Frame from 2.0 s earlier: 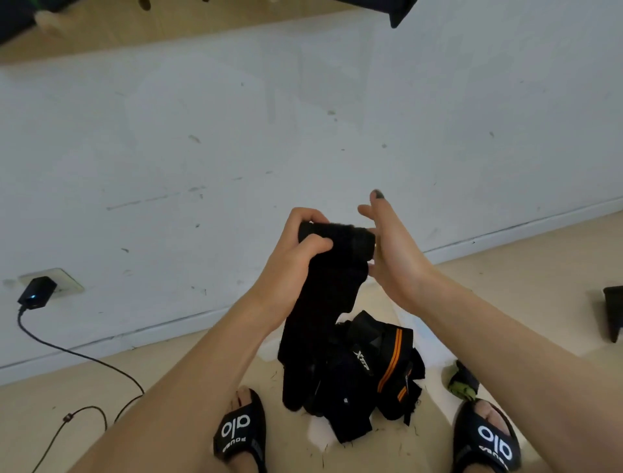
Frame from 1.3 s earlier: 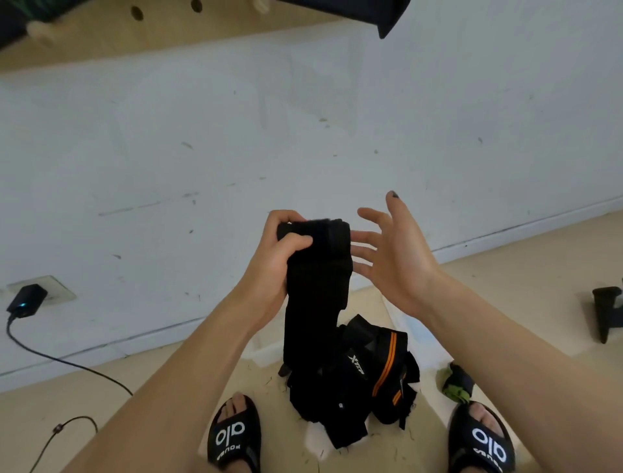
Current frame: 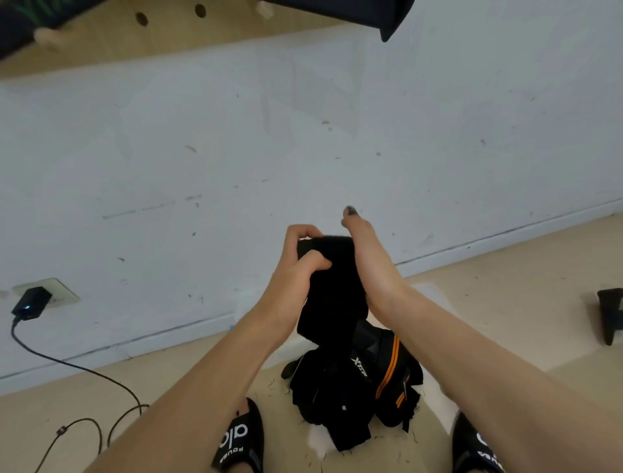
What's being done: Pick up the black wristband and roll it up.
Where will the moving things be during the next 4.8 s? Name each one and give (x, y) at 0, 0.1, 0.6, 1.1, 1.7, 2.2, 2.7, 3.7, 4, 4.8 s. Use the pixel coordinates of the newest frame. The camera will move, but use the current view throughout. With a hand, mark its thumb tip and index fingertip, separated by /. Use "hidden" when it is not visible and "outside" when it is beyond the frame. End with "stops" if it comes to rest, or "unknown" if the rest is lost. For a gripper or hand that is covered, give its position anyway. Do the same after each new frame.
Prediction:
black wristband with yellow lettering: (332, 283) (333, 287) (324, 280) (324, 273) (316, 273) (315, 274) (318, 273) (297, 245) (306, 250) (350, 277)
left hand: (330, 260)/(327, 235) (327, 263)/(328, 240) (317, 259)/(319, 231) (312, 232)/(315, 227) (299, 231)/(306, 224) (301, 243)/(305, 229) (308, 233)/(314, 229) (288, 240)/(280, 214) (305, 259)/(306, 236) (328, 243)/(345, 259)
right hand: (342, 206)/(332, 224) (341, 216)/(332, 232) (325, 215)/(319, 238) (326, 238)/(324, 234) (320, 253)/(319, 230) (316, 263)/(317, 226) (320, 256)/(322, 227) (319, 297)/(323, 262) (324, 260)/(321, 254) (356, 238)/(354, 256)

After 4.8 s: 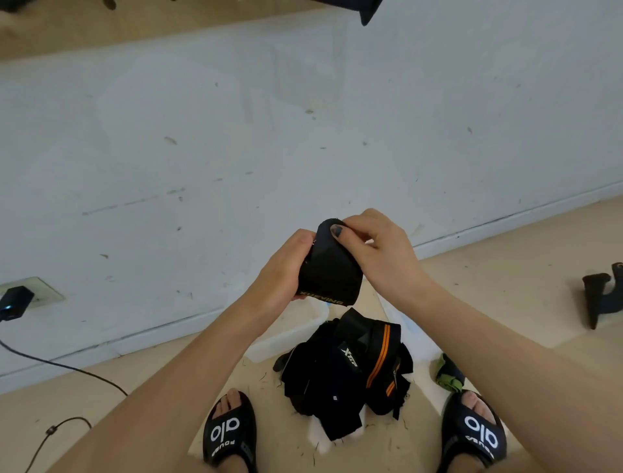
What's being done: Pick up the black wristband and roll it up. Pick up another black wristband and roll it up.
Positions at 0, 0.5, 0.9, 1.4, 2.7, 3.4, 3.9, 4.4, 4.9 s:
black wristband with yellow lettering: (330, 268) (336, 275) (354, 281) (379, 315) (431, 381) (430, 392) stops
black XTEP wristband: (349, 354) (349, 354) (349, 354) (349, 354) (345, 359) (325, 342) (335, 377) (342, 397) (344, 361)
left hand: (310, 235)/(328, 250) (328, 249)/(325, 231) (351, 260)/(365, 246) (368, 294)/(381, 292) (327, 377)/(324, 359) (308, 337)/(302, 344) (336, 416)/(324, 412) (334, 376)/(312, 347) (283, 354)/(279, 350)
right hand: (338, 229)/(336, 247) (339, 242)/(329, 241) (372, 247)/(361, 236) (374, 346)/(365, 311) (420, 384)/(451, 389) (381, 368)/(386, 361) (345, 366)/(339, 377) (347, 373)/(336, 375) (377, 351)/(388, 359)

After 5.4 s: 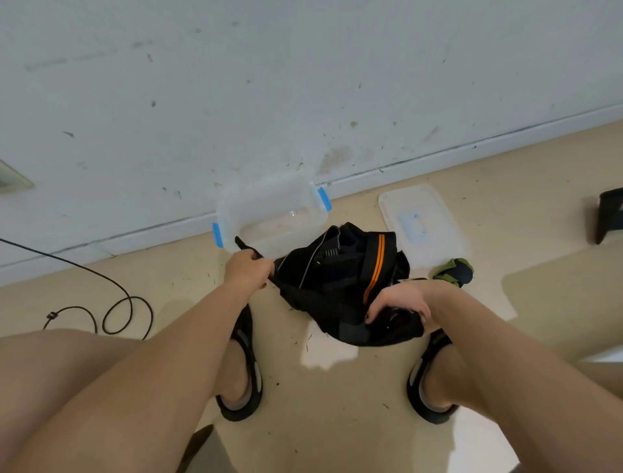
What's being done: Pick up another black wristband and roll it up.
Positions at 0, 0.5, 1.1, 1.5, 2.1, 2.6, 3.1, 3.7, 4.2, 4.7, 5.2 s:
black XTEP wristband: (341, 318) (322, 381) (316, 429) stops
black NCYO wristband: hidden hidden (338, 297) (324, 279) (342, 269) (300, 277) (294, 257) (252, 289) (263, 284) (257, 285) (266, 275)
black NCYO wristband: (331, 306) (331, 306) (331, 306) (331, 306) (331, 306) (331, 306) (331, 306) (326, 297) (321, 301) (327, 291) (326, 236)
black wrap with orange stripes: (378, 266) (378, 266) (377, 267) (392, 296) stops
left hand: (268, 271)/(267, 269) (231, 389)/(234, 385) (289, 317)/(290, 309) (315, 289)/(311, 252) (330, 272)/(326, 273) (300, 254)/(281, 272) (280, 230)/(270, 244) (275, 253)/(272, 249) (267, 251)/(273, 244) (272, 244)/(270, 237) (295, 235)/(303, 197)
right hand: (370, 325)/(392, 329) (378, 318)/(377, 319) (370, 313)/(369, 296) (340, 284)/(333, 248) (356, 267)/(365, 264) (362, 274)/(365, 275) (358, 257)/(364, 262) (349, 301)/(345, 291) (339, 302)/(328, 273) (331, 281)/(339, 277) (338, 220)/(322, 227)

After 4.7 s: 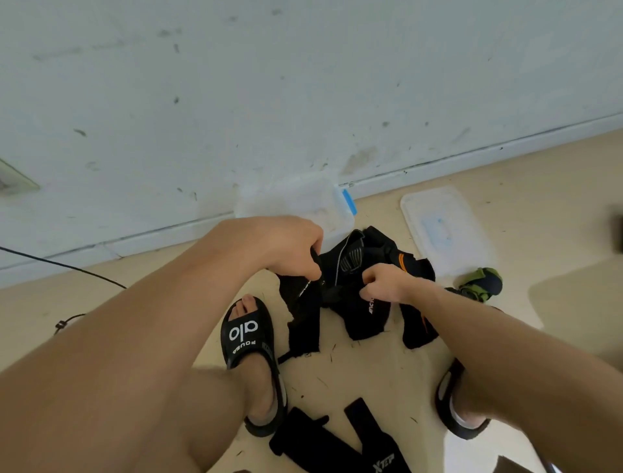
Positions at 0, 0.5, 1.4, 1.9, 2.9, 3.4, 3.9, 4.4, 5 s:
black NCYO wristband: (302, 310) (315, 302) (337, 262) (336, 259) (337, 249) (333, 216) (397, 183) (412, 155) (420, 144)
black NCYO wristband: (362, 307) (387, 265) (427, 253) (442, 248) (397, 177) (375, 110) (370, 92) (352, 88) (377, 91)
left hand: (321, 269)/(315, 257) (354, 264)/(356, 218) (387, 205)/(373, 217) (369, 195)/(370, 197) (380, 148)/(383, 175) (358, 106)/(371, 130) (347, 72)/(354, 105) (329, 46)/(346, 56) (373, 62)/(392, 90)
right hand: (365, 296)/(374, 293) (396, 244)/(376, 250) (395, 228)/(379, 230) (412, 220)/(398, 230) (407, 130)/(414, 122) (354, 208)/(350, 185) (392, 139)/(399, 145) (433, 128)/(396, 95) (444, 119)/(405, 67)

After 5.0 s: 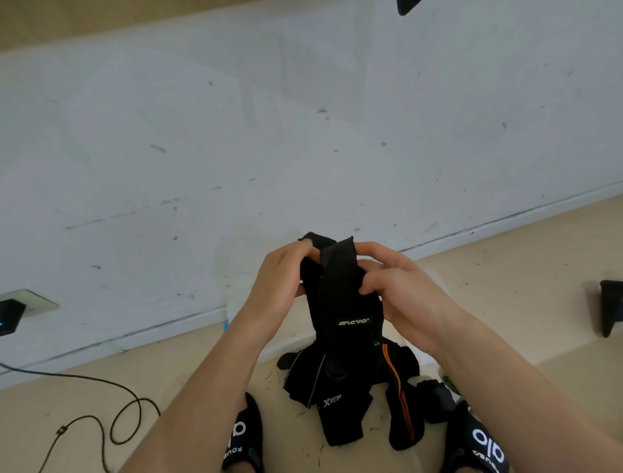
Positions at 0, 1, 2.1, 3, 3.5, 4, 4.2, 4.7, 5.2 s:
black NCYO wristband: (350, 310) (355, 308) (350, 303) (342, 313) (343, 312) (338, 304) (334, 299) (330, 308) (335, 299)
black NCYO wristband: (313, 273) (305, 268) (303, 259) (306, 281) (305, 281) (305, 280) (306, 275) (322, 270) (330, 271)
left hand: (311, 249)/(327, 269) (302, 255)/(296, 229) (297, 237)/(301, 222) (313, 244)/(316, 226) (313, 250)/(312, 224) (312, 251)/(312, 223) (313, 247)/(313, 221) (313, 232)/(313, 212) (325, 236)/(312, 212)
right hand: (365, 296)/(332, 258) (352, 261)/(338, 263) (352, 253)/(340, 254) (328, 260)/(323, 272) (329, 262)/(330, 275) (328, 256)/(330, 239) (331, 252)/(335, 267) (325, 241)/(325, 260) (339, 234)/(331, 251)

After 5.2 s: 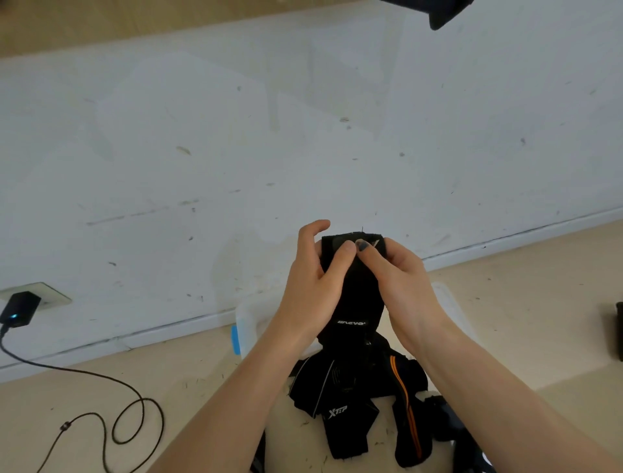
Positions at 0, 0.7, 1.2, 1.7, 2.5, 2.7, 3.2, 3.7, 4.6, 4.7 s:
black NCYO wristband: (354, 307) (348, 286) (348, 284) (351, 290) (363, 296) (353, 298) (341, 289) (337, 290) (358, 286) (358, 285)
black NCYO wristband: (350, 278) (343, 268) (342, 274) (345, 280) (341, 296) (338, 295) (329, 289) (330, 290) (355, 286) (355, 285)
left hand: (347, 243)/(334, 218) (332, 243)/(319, 209) (330, 247)/(314, 212) (343, 252)/(329, 217) (342, 251)/(331, 228) (338, 255)/(337, 232) (325, 245)/(319, 223) (326, 257)/(323, 230) (337, 251)/(337, 274) (336, 246)/(344, 267)
right hand: (360, 242)/(352, 259) (357, 248)/(351, 259) (352, 266)/(345, 265) (363, 264)/(356, 264) (360, 255)/(350, 257) (356, 256)/(350, 260) (343, 269)/(334, 276) (339, 269)/(331, 274) (368, 256)/(355, 249) (366, 253)/(358, 247)

